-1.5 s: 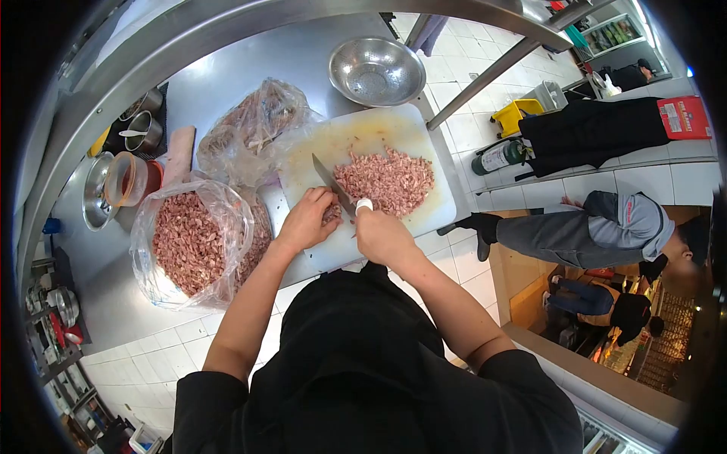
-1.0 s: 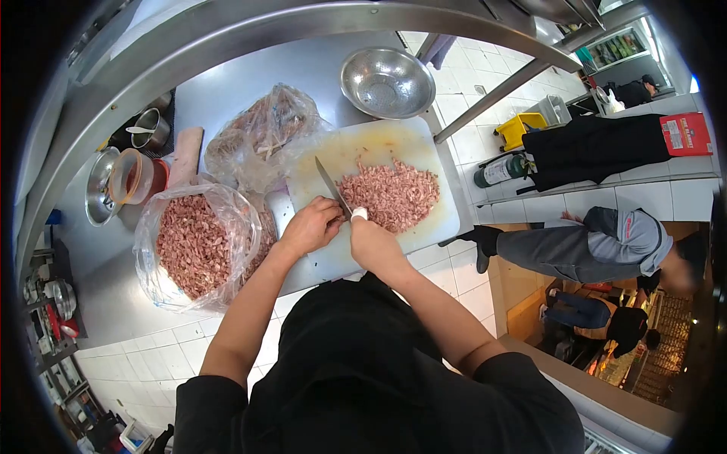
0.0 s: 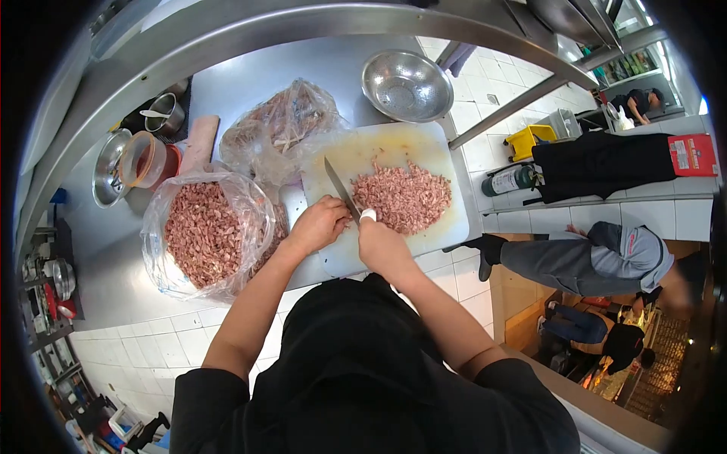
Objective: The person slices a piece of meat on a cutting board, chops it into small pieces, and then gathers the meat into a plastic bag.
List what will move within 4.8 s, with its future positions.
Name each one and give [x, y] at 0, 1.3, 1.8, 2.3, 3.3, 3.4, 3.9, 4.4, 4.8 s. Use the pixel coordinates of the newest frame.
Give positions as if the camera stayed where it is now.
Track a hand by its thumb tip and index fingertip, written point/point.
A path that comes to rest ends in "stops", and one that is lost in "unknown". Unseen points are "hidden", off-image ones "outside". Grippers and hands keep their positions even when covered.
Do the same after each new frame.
steel cleaver: [342, 191] [337, 183] [335, 180] [330, 187] [362, 211] [361, 204] [440, 163] [469, 186] [451, 215]
left hand: [342, 224]/[346, 218] [337, 225]/[340, 223] [333, 225]/[337, 223] [326, 225]/[332, 220] [365, 250]/[367, 245] [367, 249]/[369, 244] [370, 183]/[372, 174] [419, 179]/[411, 165] [455, 195]/[438, 173]
right hand: [366, 235]/[368, 229] [356, 220]/[361, 221] [348, 218]/[356, 221] [350, 224]/[357, 224] [380, 251]/[387, 253] [381, 243]/[385, 244] [459, 198]/[461, 197] [484, 209]/[484, 216] [455, 233]/[455, 238]

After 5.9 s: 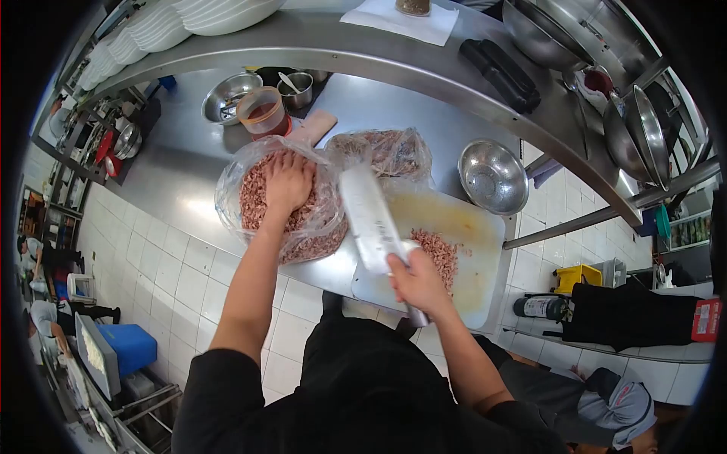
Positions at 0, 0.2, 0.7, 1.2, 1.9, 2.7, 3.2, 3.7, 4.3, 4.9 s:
steel cleaver: [370, 218] [447, 222] [467, 253] [477, 300] [446, 303] [324, 228] [469, 233] [452, 276] [456, 301] [418, 262]
pile of chopped meat: [435, 257] [435, 257] [435, 257] [436, 269] [423, 256] [421, 259] [421, 259] [422, 273] [448, 270] [405, 224]
left hand: [310, 165]/[298, 151] [316, 170]/[303, 154] [300, 158]/[292, 155] [437, 278]/[440, 252] [464, 276]/[464, 259] [293, 174]/[284, 166] [299, 153]/[296, 145] [415, 254]/[412, 226] [466, 298]/[469, 268] [426, 229]/[418, 211]
right hand: [389, 258]/[388, 260] [457, 271]/[457, 267] [489, 289]/[487, 283] [478, 334]/[480, 331] [446, 313]/[444, 323] [346, 257]/[346, 258] [486, 272]/[484, 258] [474, 314]/[471, 298] [449, 329]/[447, 333] [416, 284]/[415, 292]

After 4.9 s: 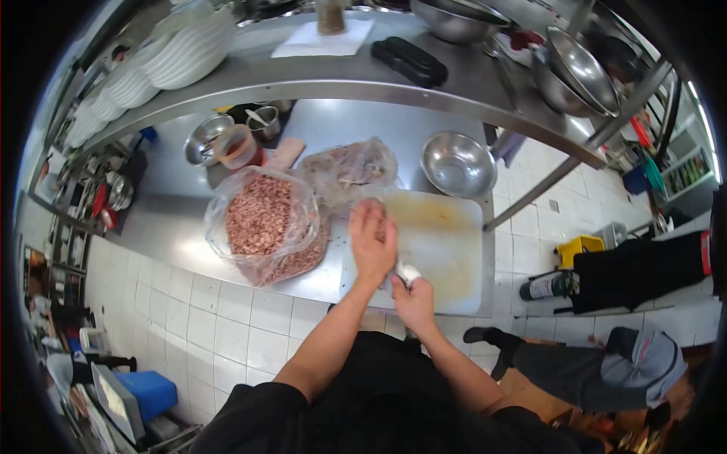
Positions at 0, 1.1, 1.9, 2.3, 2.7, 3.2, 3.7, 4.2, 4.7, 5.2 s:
steel cleaver: [392, 255] [393, 261] [413, 303] [347, 245] [422, 241] stops
left hand: [391, 222]/[380, 207] [363, 207]/[365, 207] [416, 252]/[402, 235] [263, 178]/[258, 174] [343, 238]/[342, 233] [330, 235]/[329, 231] [274, 204]/[272, 203] [311, 235]/[304, 227] [248, 207]/[244, 209] [315, 197]/[295, 193]
right hand: [394, 276]/[395, 284] [441, 277]/[426, 266] [418, 316]/[419, 314] [384, 276]/[383, 266] [448, 277]/[450, 271] [444, 284]/[449, 270] stops

